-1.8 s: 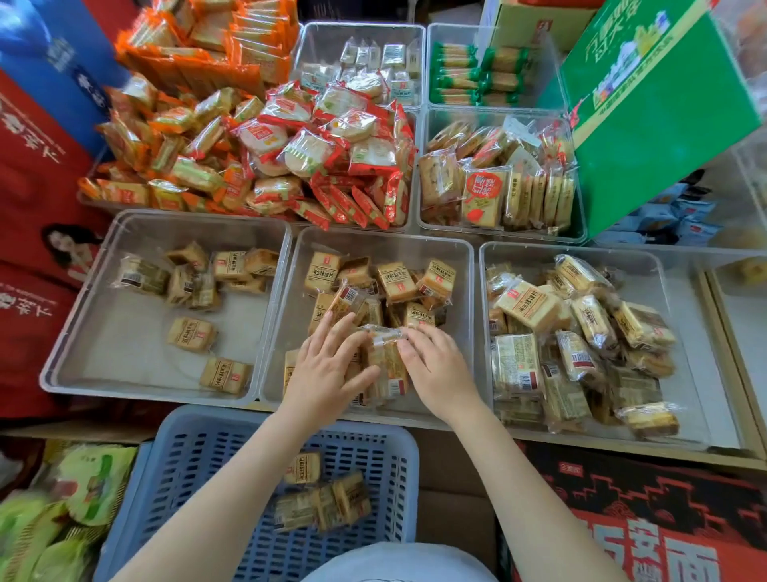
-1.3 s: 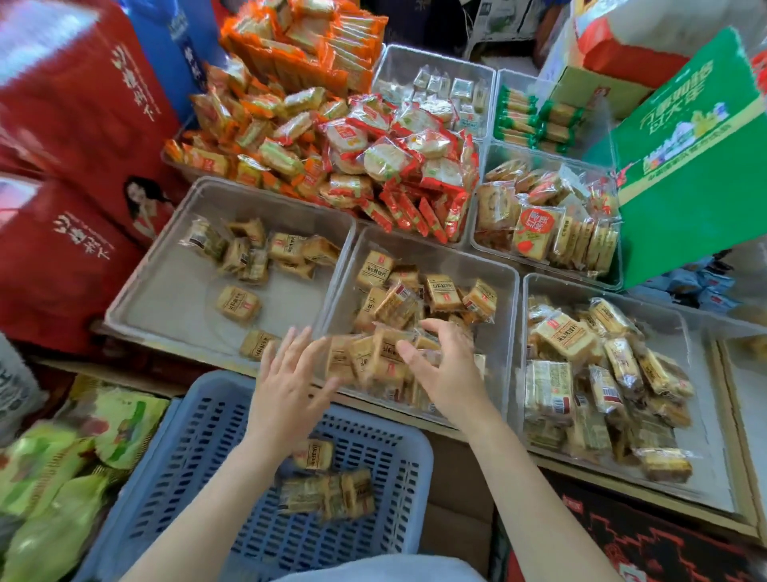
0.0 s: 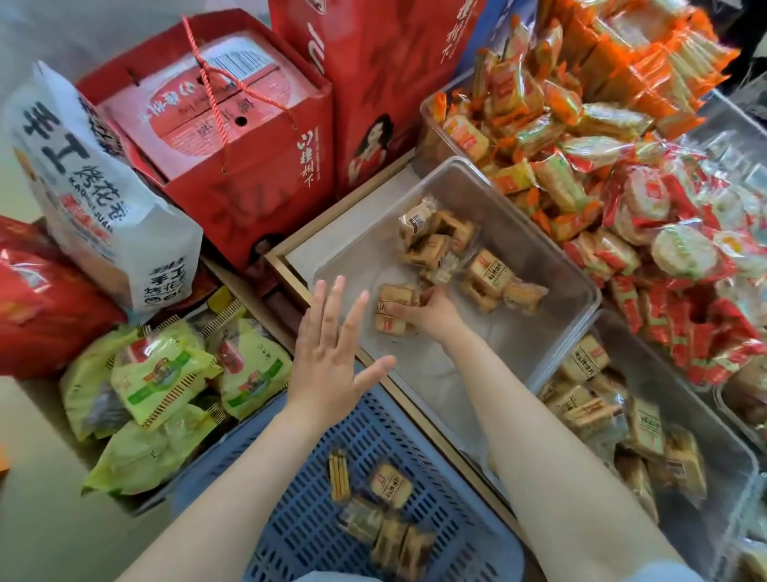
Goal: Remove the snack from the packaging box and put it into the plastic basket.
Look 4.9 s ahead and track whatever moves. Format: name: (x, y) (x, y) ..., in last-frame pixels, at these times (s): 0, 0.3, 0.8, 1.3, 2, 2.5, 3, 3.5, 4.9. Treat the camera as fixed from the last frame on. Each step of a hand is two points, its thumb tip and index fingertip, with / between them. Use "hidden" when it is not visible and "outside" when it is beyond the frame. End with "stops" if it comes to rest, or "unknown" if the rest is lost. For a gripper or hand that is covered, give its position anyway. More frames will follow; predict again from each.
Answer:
tan wrapped cracker packet: (393, 312) (393, 332) (528, 518) outside outside outside outside outside outside
tan wrapped cracker packet: (405, 300) (414, 319) (549, 573) outside outside outside outside outside outside
left hand: (390, 350)/(358, 292) (391, 352)/(360, 294) (562, 549)/(539, 497) outside outside outside outside outside outside
right hand: (385, 308)/(423, 287) (387, 320)/(412, 318) (591, 512)/(521, 465) outside outside outside outside outside outside

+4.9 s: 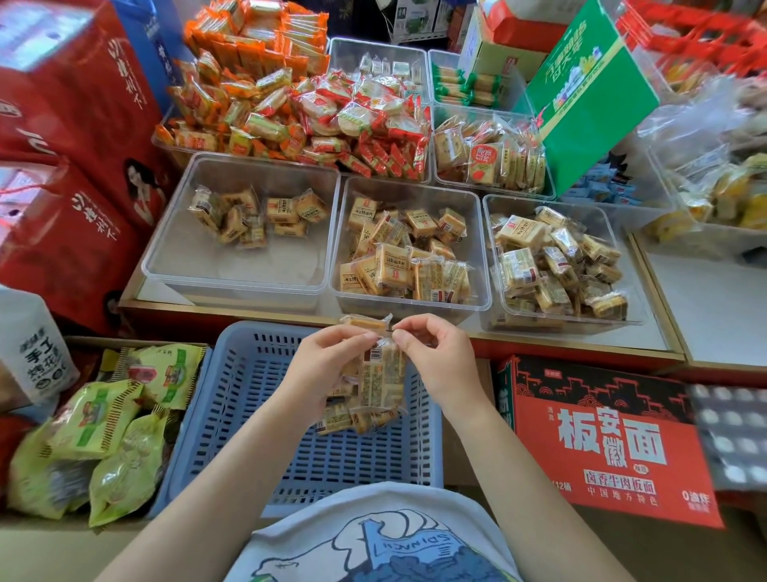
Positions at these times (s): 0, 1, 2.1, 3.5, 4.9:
tan wrapped cracker packet: (363, 328) (358, 349) (380, 377) (386, 352) (400, 240)
tan wrapped cracker packet: (381, 374) (407, 388) (421, 389) (427, 380) (444, 244)
left hand: (375, 335)/(377, 343) (368, 346)/(360, 322) (367, 328)/(369, 328) (397, 339)/(394, 323) (406, 232)/(387, 214)
right hand: (396, 330)/(393, 329) (382, 330)/(382, 329) (390, 331)/(391, 341) (407, 321)/(407, 328) (452, 235)/(452, 238)

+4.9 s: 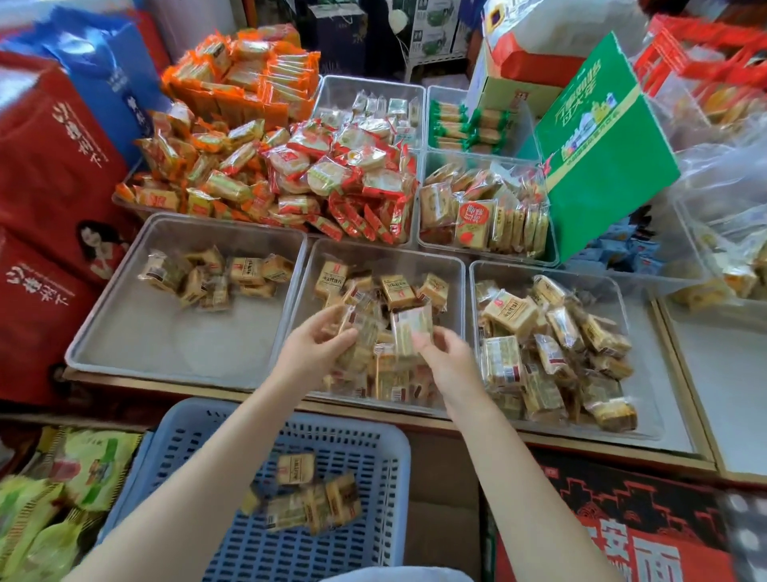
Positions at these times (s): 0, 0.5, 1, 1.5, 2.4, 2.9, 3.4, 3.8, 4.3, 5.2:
tan wrapped cracker packet: (356, 330) (371, 309) stops
tan wrapped cracker packet: (411, 331) (407, 313) stops
tan wrapped cracker packet: (162, 271) (162, 271) (162, 271) (162, 271) (209, 320) (230, 366) (265, 430) (259, 485) (253, 516) (281, 519)
tan wrapped cracker packet: (194, 284) (194, 284) (194, 284) (198, 272) (218, 348) (275, 396) (312, 463) (314, 486) (323, 521) (332, 527)
left hand: (356, 329)/(340, 301) (370, 333)/(365, 295) (193, 317)/(164, 292) (138, 302)/(102, 297) (203, 339)/(187, 304) (229, 388)/(229, 361) (259, 444)/(275, 442) (260, 488)/(275, 466) (262, 515)/(264, 486) (261, 521)/(268, 487)
right hand: (414, 331)/(420, 326) (386, 319)/(400, 294) (240, 277)/(254, 271) (150, 287)/(180, 254) (168, 332)/(190, 326) (241, 422)/(239, 390) (286, 466)/(303, 458) (285, 499)/(292, 458) (288, 477)/(291, 486) (297, 481)/(290, 483)

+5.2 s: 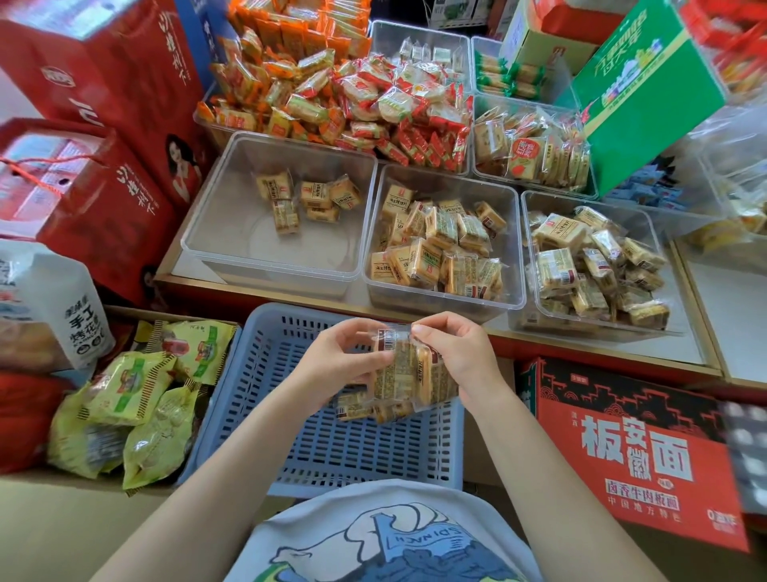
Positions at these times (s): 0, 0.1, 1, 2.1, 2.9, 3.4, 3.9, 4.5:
tan wrapped cracker packet: (393, 367) (391, 357) (391, 343) (391, 348) (364, 332) (416, 303) (421, 262) (385, 206)
tan wrapped cracker packet: (434, 376) (433, 373) (433, 366) (432, 361) (394, 332) (456, 295) (466, 251) (462, 200)
left hand: (392, 352)/(391, 332) (385, 342)/(381, 326) (398, 333)/(390, 311) (394, 335)/(388, 314) (391, 324)/(361, 308) (422, 281)/(413, 267) (453, 235)/(449, 251) (431, 222)/(416, 204)
right hand: (416, 327)/(412, 327) (415, 324)/(413, 312) (407, 317)/(406, 314) (424, 308)/(420, 311) (436, 302)/(434, 293) (468, 277)/(454, 286) (490, 229)/(465, 235) (441, 206)/(437, 198)

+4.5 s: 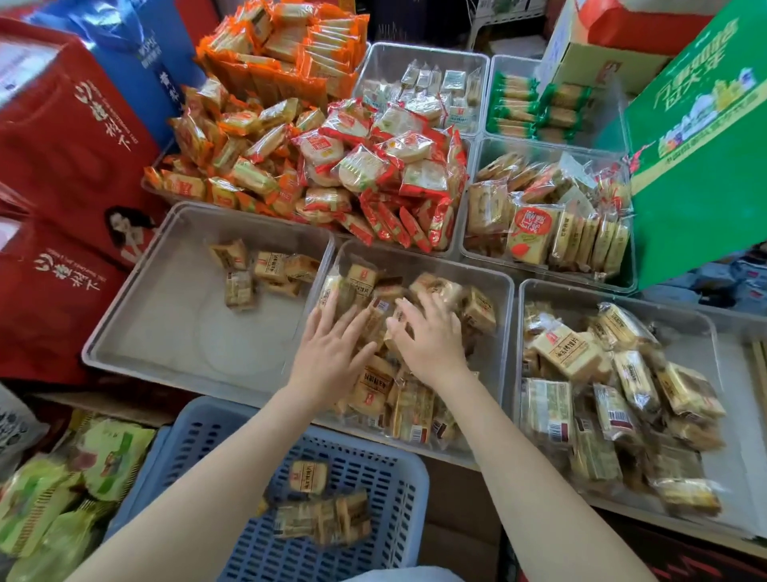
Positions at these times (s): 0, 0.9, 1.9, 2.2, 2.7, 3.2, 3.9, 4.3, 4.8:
tan wrapped cracker packet: (271, 266) (271, 266) (233, 289) (228, 291) (216, 313) (215, 350) (220, 440) (246, 524) outside
tan wrapped cracker packet: (240, 289) (240, 289) (259, 296) (256, 298) (238, 317) (220, 335) (256, 416) (325, 500) outside
left hand: (376, 336)/(369, 302) (173, 312)/(133, 293) (169, 304)/(132, 290) (168, 304)/(133, 290) (168, 305)/(133, 287) (191, 364)/(132, 327) (219, 429)/(225, 406) (249, 498)/(255, 476) (306, 536)/(305, 545)
right hand: (392, 316)/(398, 294) (212, 287)/(238, 266) (221, 280)/(245, 287) (206, 286)/(241, 285) (198, 312)/(233, 288) (200, 356)/(209, 324) (216, 387)/(239, 394) (321, 467)/(306, 474) (359, 530)/(354, 558)

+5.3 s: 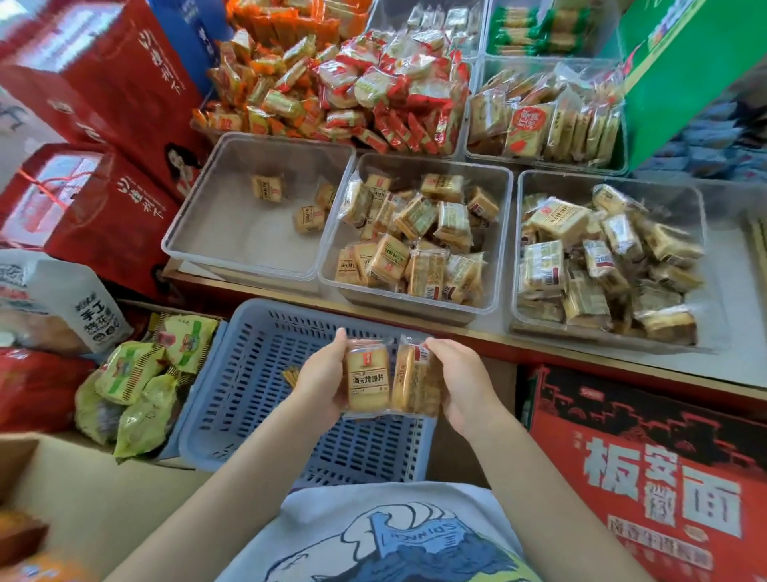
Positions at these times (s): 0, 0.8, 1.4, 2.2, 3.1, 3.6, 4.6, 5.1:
tan wrapped cracker packet: (368, 376) (383, 368) (391, 326) (375, 292) (407, 181) (394, 190) (402, 193) (402, 193)
tan wrapped cracker packet: (417, 378) (436, 361) (459, 340) (425, 292) (446, 183) (449, 198) stops
tan wrapped cracker packet: (325, 194) (325, 194) (325, 194) (325, 194) (325, 194) (325, 194) (323, 190) (284, 220)
tan wrapped cracker packet: (309, 218) (309, 218) (309, 218) (309, 218) (309, 218) (309, 218) (309, 218) (262, 234)
left hand: (345, 327)/(369, 347) (407, 344)/(414, 352) (389, 292)/(416, 311) (375, 290)/(381, 281) (409, 188)/(407, 160) (414, 225)/(399, 182) (225, 216)/(189, 206) (222, 209)/(192, 202)
right hand: (427, 341)/(414, 352) (445, 337)/(422, 338) (469, 321)/(449, 321) (427, 291)/(423, 282) (444, 197)/(447, 163) (439, 213)/(449, 185) (308, 207)/(338, 187) (291, 216)/(301, 210)

